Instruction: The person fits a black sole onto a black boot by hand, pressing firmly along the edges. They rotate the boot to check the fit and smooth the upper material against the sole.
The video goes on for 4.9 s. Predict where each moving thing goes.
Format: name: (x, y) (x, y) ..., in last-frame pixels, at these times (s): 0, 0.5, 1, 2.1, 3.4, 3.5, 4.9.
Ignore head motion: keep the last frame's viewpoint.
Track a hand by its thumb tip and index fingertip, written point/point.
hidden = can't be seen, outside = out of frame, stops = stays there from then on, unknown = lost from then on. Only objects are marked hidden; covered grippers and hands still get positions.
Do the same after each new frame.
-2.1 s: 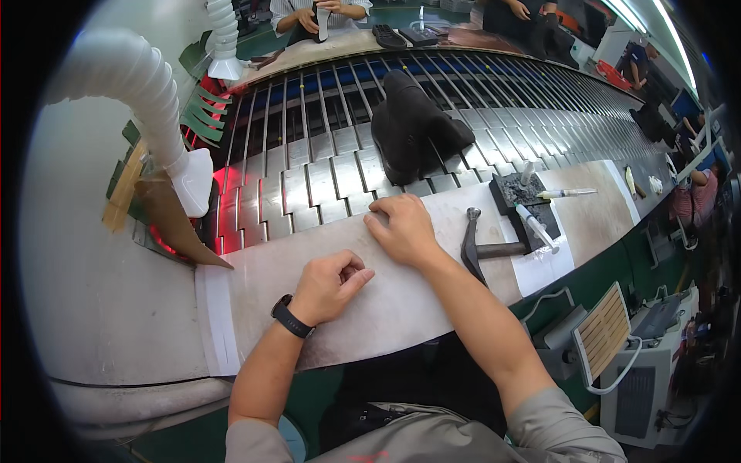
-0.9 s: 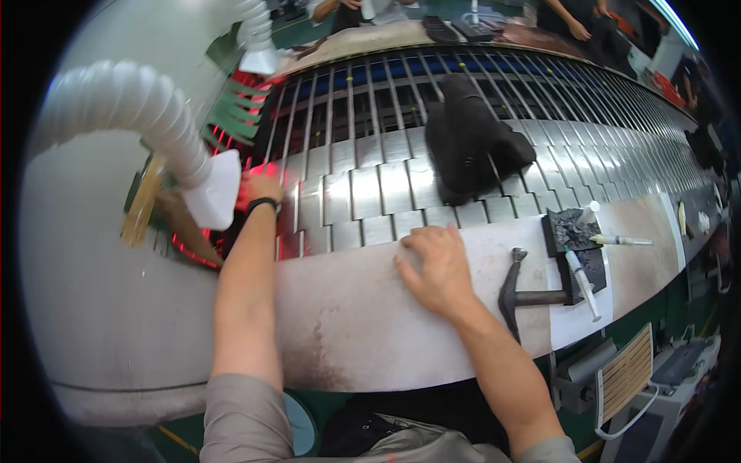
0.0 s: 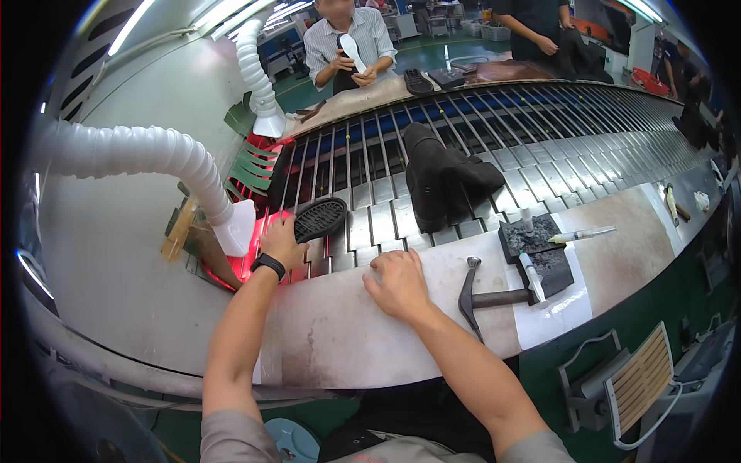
black rubber sole: (313, 221) (323, 290) (363, 374) (368, 309) (361, 313) (361, 313) (352, 323)
black suede boot: hidden hidden hidden (262, 184) (262, 184) (262, 184) (284, 163)
left hand: (307, 248)/(292, 220) (323, 305)/(277, 248) (360, 426)/(361, 402) (353, 249)/(363, 260) (350, 254)/(357, 264) (349, 254)/(356, 264) (288, 186)/(268, 177)
right hand: (367, 275)/(376, 266) (350, 272)/(354, 232) (390, 387)/(386, 383) (477, 288)/(482, 279) (471, 290)/(475, 282) (471, 289)/(474, 282) (462, 315)/(469, 298)

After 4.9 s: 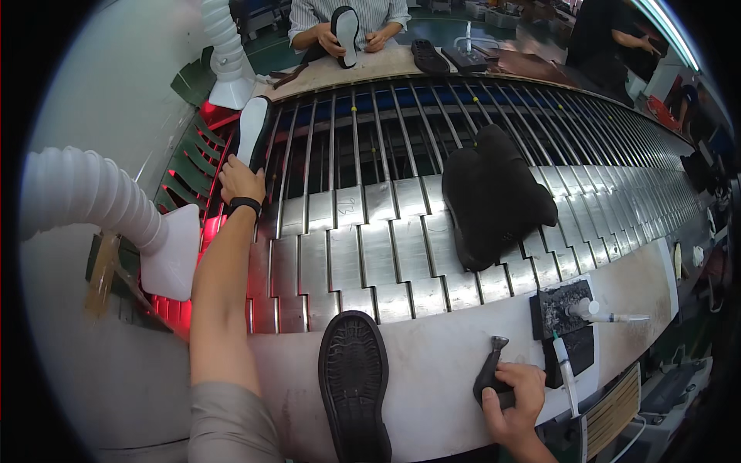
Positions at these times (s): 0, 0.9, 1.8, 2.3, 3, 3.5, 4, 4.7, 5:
black rubber sole: (354, 391) (354, 391) (354, 391) (354, 391) (358, 422) outside outside outside outside
black suede boot: (256, 139) outside outside outside outside outside outside outside outside
left hand: (259, 168)/(232, 155) outside outside/(408, 451) outside (327, 370)/(336, 352) outside/(349, 449) outside/(360, 431) outside/(367, 449) outside
right hand: (488, 390)/(501, 375) outside outside/(477, 435) outside/(453, 455) (452, 452)/(432, 447) (462, 449)/(437, 443) (457, 458)/(434, 452) outside/(414, 460) outside/(410, 456)

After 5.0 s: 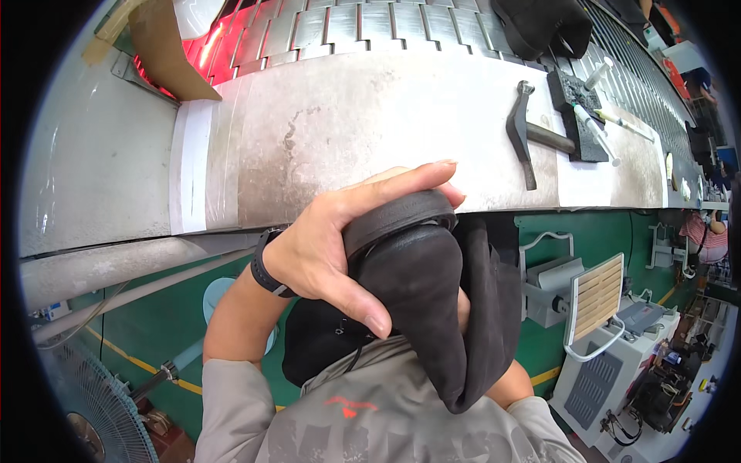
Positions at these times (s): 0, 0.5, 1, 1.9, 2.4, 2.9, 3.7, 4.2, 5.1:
black rubber sole: (394, 218) (396, 224) (398, 223) (382, 214) (387, 221) (387, 227) (401, 216) (398, 206) (448, 203)
black suede boot: (440, 313) (441, 312) (440, 311) (437, 308) (438, 309) (434, 313) (443, 300) (445, 297) (469, 295)
left hand: (372, 354)/(445, 161) (383, 341)/(456, 173) (385, 340)/(457, 177) (288, 204)/(423, 160) (386, 329)/(435, 175) (384, 330)/(435, 184) (411, 302)/(444, 173) (429, 277)/(433, 156) (456, 240)/(470, 154)
right hand: (416, 274)/(431, 228) (415, 274)/(431, 227) (413, 277)/(429, 228) (414, 283)/(432, 231) (412, 278)/(433, 225) (411, 279)/(432, 224) (425, 288)/(428, 270) (433, 280)/(446, 246) (422, 273)/(414, 277)

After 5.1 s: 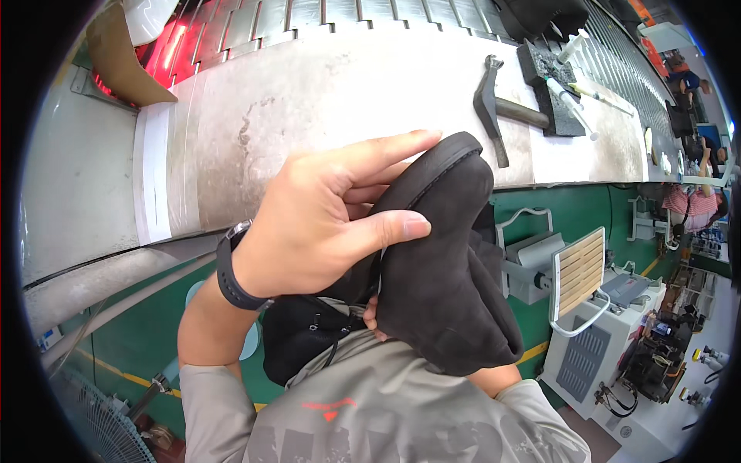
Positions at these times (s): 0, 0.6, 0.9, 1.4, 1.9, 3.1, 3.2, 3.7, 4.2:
black rubber sole: (408, 189) (417, 185) (411, 182) (382, 237) (378, 240) (407, 225) (411, 225) (429, 179) (465, 32)
black suede boot: (440, 284) (441, 290) (439, 289) (454, 289) (449, 289) (466, 291) (465, 289) (481, 282) (385, 73)
left hand: (417, 228)/(427, 135) (419, 218)/(422, 144) (421, 224)/(407, 156) (401, 111)/(442, 102) (396, 127)/(430, 112) (414, 250)/(414, 219) (416, 248)/(417, 217) (481, 245)/(449, 156) (423, 87)/outside
right hand: (391, 262)/(383, 267) (391, 282)/(372, 280) (381, 292)/(368, 291) (421, 297)/(386, 335) (439, 275)/(377, 300) (432, 272)/(398, 276) (415, 272)/(390, 274) (431, 289)/(425, 272) (382, 141)/(435, 85)

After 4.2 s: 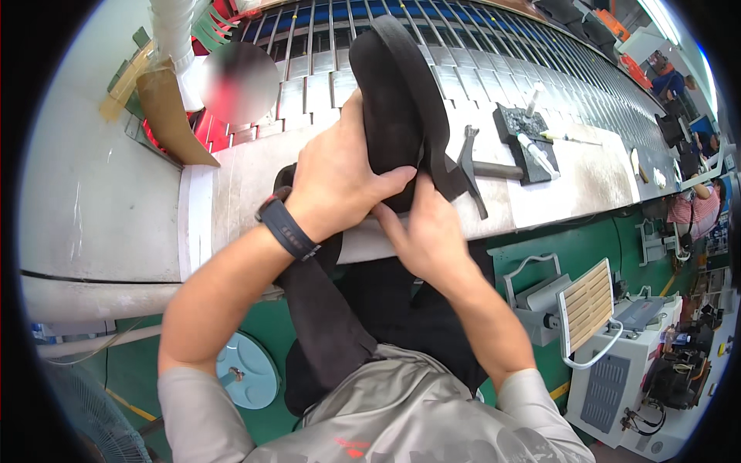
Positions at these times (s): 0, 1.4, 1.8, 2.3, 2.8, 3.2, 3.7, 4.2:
black rubber sole: (432, 116) (430, 95) (416, 101) (394, 97) (380, 97) (369, 97) (396, 119) (411, 129)
black suede boot: (376, 156) (378, 132) (372, 130) (357, 147) (346, 163) (338, 171) (362, 127) (378, 126)
left hand: (402, 165)/(368, 98) (403, 157)/(363, 87) (400, 152)/(358, 89) (380, 139)/(347, 89) (365, 139)/(344, 93) (365, 132)/(336, 97) (391, 153)/(341, 88) (402, 173)/(354, 93)
right hand: (379, 208)/(417, 160) (407, 54)/(398, 39) (384, 60)/(404, 61) (365, 105)/(382, 58) (360, 106)/(361, 73) (365, 122)/(376, 73) (340, 8)/(326, 20) outside/(343, 32)

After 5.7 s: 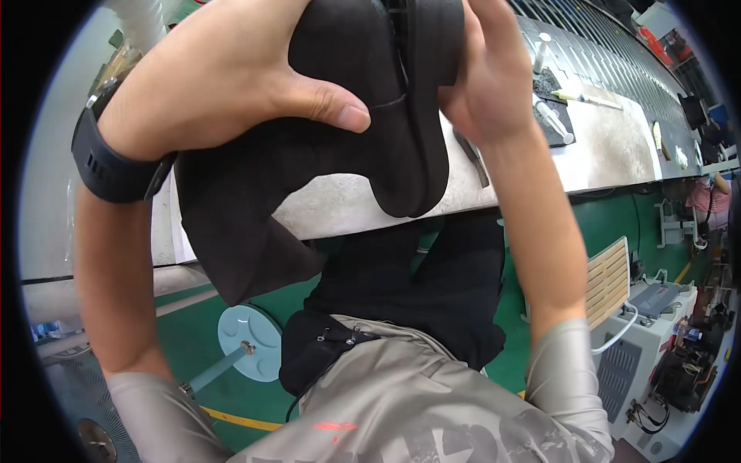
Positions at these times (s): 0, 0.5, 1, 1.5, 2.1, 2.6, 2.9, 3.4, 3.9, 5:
black rubber sole: (430, 98) (436, 105) (424, 94) (417, 82) (417, 66) (446, 63) (481, 88) (527, 135) (430, 82) (469, 64)
black suede boot: (313, 133) (321, 123) (309, 123) (309, 118) (315, 121) (376, 89) (426, 111) (492, 158) (337, 100) (387, 83)
left hand: (374, 115)/(333, 8) (374, 119)/(348, 20) (371, 113)/(336, 27) (363, 90)/(311, 22) (351, 93)/(325, 10) (364, 139)/(352, 10) (373, 202)/(372, 41) (391, 242)/(414, 75) (391, 70)/(348, 18) (377, 144)/(363, 8)
right hand: outside (524, 58)/(473, 24) (520, 31)/(454, 10) (493, 5)/(432, 0) outside outside (504, 45)/(465, 6) (562, 122)/(524, 62) (453, 63)/(411, 63) (475, 124)/(449, 87)

